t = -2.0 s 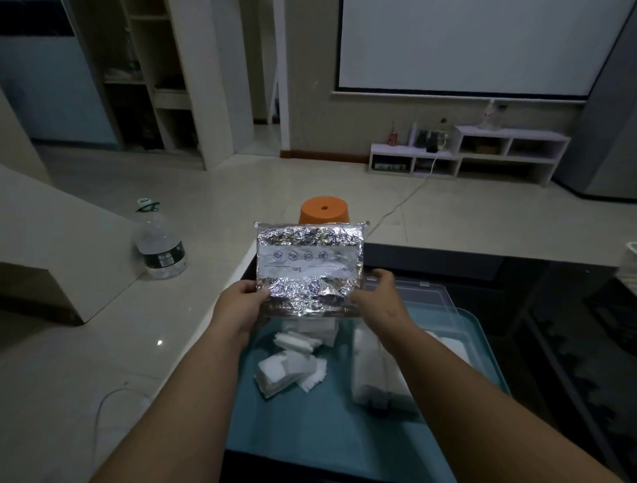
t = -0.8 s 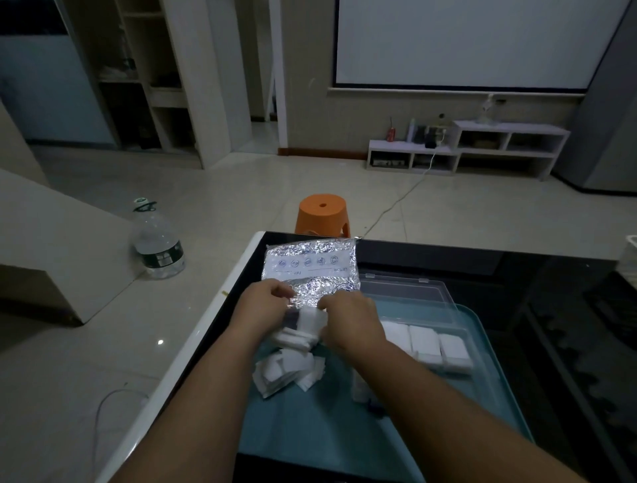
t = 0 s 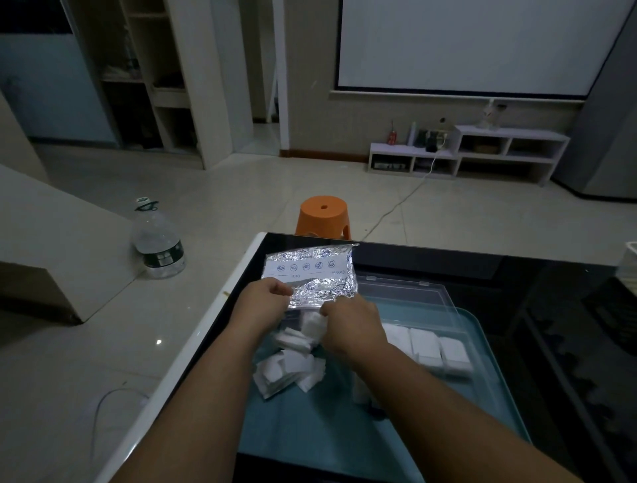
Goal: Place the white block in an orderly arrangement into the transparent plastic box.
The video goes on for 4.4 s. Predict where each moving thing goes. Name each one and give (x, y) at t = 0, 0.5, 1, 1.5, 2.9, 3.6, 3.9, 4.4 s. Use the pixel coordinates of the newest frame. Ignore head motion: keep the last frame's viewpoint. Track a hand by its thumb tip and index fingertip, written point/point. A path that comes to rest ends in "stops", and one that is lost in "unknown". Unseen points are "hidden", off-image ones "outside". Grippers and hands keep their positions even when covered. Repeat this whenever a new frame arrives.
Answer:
stack of white pads: (314, 325) (313, 327) (358, 305) (389, 319) (376, 305) (361, 317) (371, 320) (376, 322)
left hand: (283, 299)/(294, 293) (289, 298)/(295, 293) (304, 290)/(309, 286) (379, 321)/(383, 320) (375, 294)/(372, 301) (381, 320)/(381, 313) (390, 325)/(396, 310) (392, 336)/(402, 310)
right hand: (323, 335)/(322, 309) (327, 333)/(323, 313) (357, 316)/(356, 302) (399, 324)/(400, 313) (388, 317)/(401, 305) (366, 338)/(371, 270) (365, 343)/(373, 267) (363, 351)/(369, 265)

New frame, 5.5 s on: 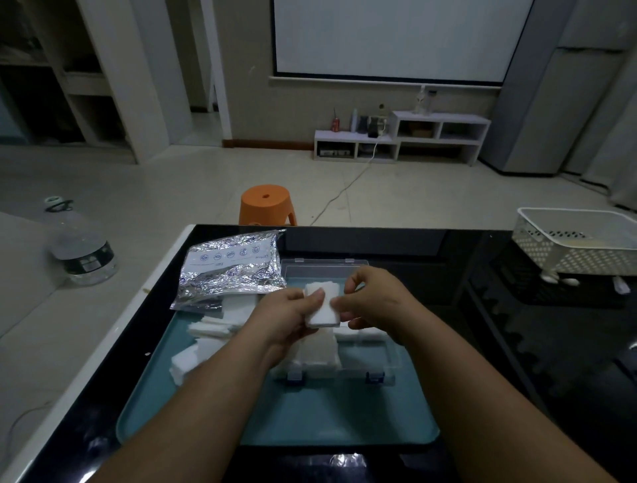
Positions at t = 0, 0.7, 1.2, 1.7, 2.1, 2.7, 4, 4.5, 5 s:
stack of white pads: (322, 304) (350, 328) (352, 342) (349, 348) (344, 349) (318, 346) stops
stack of white pads: (211, 328) (211, 328) (211, 328) (211, 328) (211, 328) (211, 328) (238, 329) (250, 291) (287, 288)
left hand: (324, 295)/(324, 299) (343, 326)/(342, 323) (346, 337)/(347, 329) (342, 341)/(347, 332) (337, 331)/(343, 325) (273, 312)/(283, 306) (220, 318)/(230, 311) (240, 298)/(243, 289) (274, 297)/(278, 288)
right hand: (335, 302)/(343, 294) (361, 324)/(361, 323) (362, 339)/(357, 335) (360, 349)/(353, 337) (360, 346)/(362, 337) (324, 310)/(314, 306) (305, 310)/(299, 308) (301, 298)/(298, 297) (283, 286)/(293, 281)

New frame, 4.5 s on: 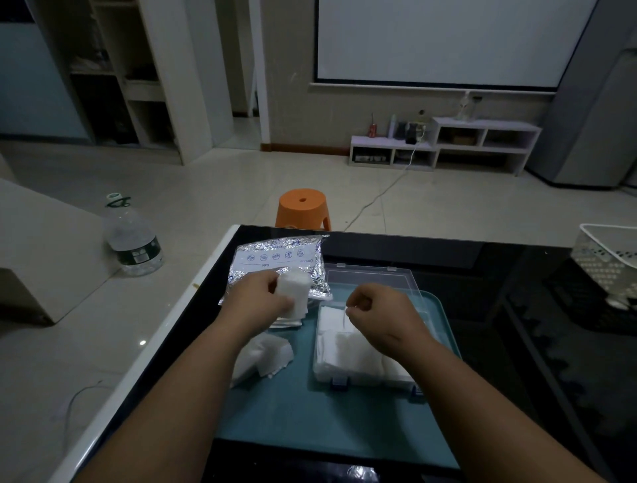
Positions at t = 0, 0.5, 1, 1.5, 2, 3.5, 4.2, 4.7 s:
stack of white pads: (293, 293) (330, 292) (332, 296) (318, 302) (328, 310) (336, 306) (337, 309) (349, 303)
left hand: (288, 300)/(291, 291) (323, 301)/(326, 293) (326, 268)/(332, 283) (335, 300)/(328, 278) (349, 321)/(348, 284) (352, 311)/(362, 303) (348, 319)/(360, 305) (347, 293)/(353, 295)
right hand: (349, 304)/(346, 303) (333, 292)/(341, 287) (340, 301)/(354, 286) (337, 301)/(352, 299) (317, 349)/(325, 252) (320, 334)/(333, 251) (324, 333)/(326, 265) (364, 298)/(371, 281)

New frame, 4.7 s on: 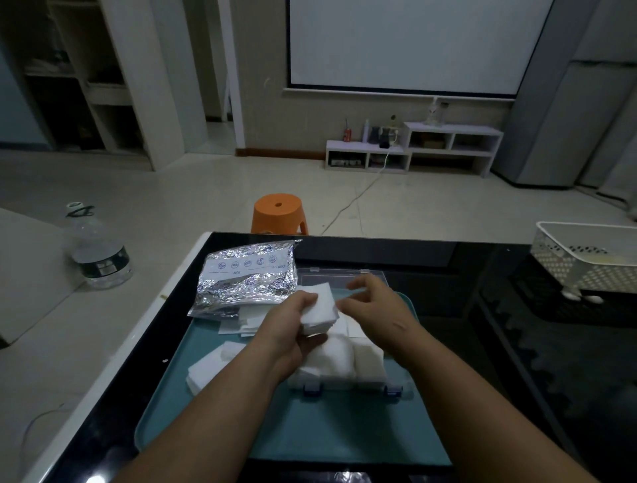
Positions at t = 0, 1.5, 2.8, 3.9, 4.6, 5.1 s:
stack of white pads: (317, 308) (409, 357) (367, 369) stops
loose pile of white pads: (213, 367) (213, 367) (213, 367) (248, 362) (245, 362) (239, 358)
left hand: (318, 298)/(324, 299) (388, 353)/(393, 346) (294, 318)/(303, 313) (214, 384)/(218, 344) (211, 366)/(215, 348) (196, 345)/(207, 344)
right hand: (334, 302)/(341, 285) (402, 355)/(396, 349) (343, 318)/(327, 313) (243, 377)/(245, 351) (255, 332)/(255, 311) (256, 327)/(256, 323)

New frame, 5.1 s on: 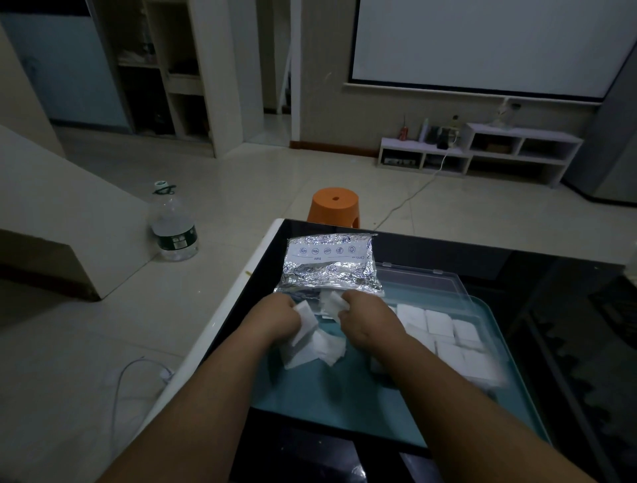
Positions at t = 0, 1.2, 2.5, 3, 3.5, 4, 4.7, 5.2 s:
loose pile of white pads: (311, 339) (316, 342) (343, 306) (387, 297) (393, 301) (395, 302) (396, 302) (390, 295)
left hand: (288, 319)/(296, 320) (300, 345)/(295, 334) (329, 301)/(333, 296) (377, 298)/(378, 286) (397, 299)/(397, 291) (398, 300)/(401, 296) (400, 303)/(403, 296) (392, 300)/(398, 291)
right hand: (344, 311)/(341, 307) (334, 341)/(332, 324) (365, 302)/(370, 308) (421, 295)/(420, 290) (414, 296)/(412, 288) (414, 292)/(424, 290) (415, 287)/(420, 290) (437, 288)/(433, 282)

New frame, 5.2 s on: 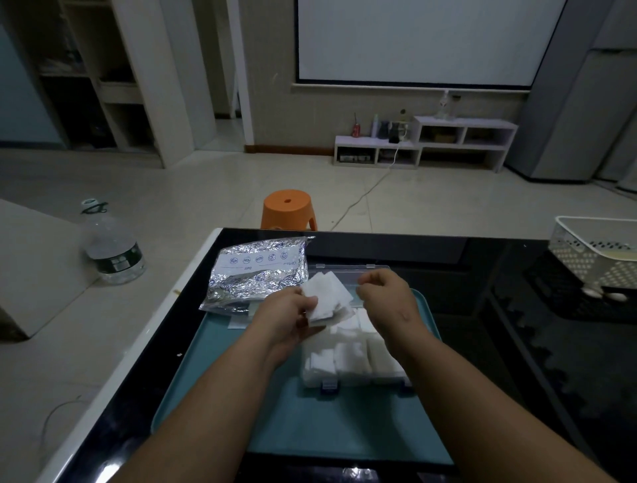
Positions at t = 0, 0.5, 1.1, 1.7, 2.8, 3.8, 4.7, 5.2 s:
loose pile of white pads: (326, 298) (329, 299) (324, 295) (327, 298) (328, 293) (311, 295) (316, 305) (322, 306)
left hand: (318, 304)/(322, 295) (319, 304)/(327, 291) (322, 304)/(313, 294) (323, 297)/(326, 293) (320, 305)/(328, 293) (303, 264)/(319, 271) (338, 310)/(337, 276) (337, 315)/(343, 284)
right hand: (360, 287)/(355, 281) (338, 301)/(343, 294) (342, 282)/(347, 288) (332, 305)/(340, 303) (339, 291)/(343, 289) (315, 302)/(334, 291) (305, 349)/(315, 249) (310, 334)/(316, 251)

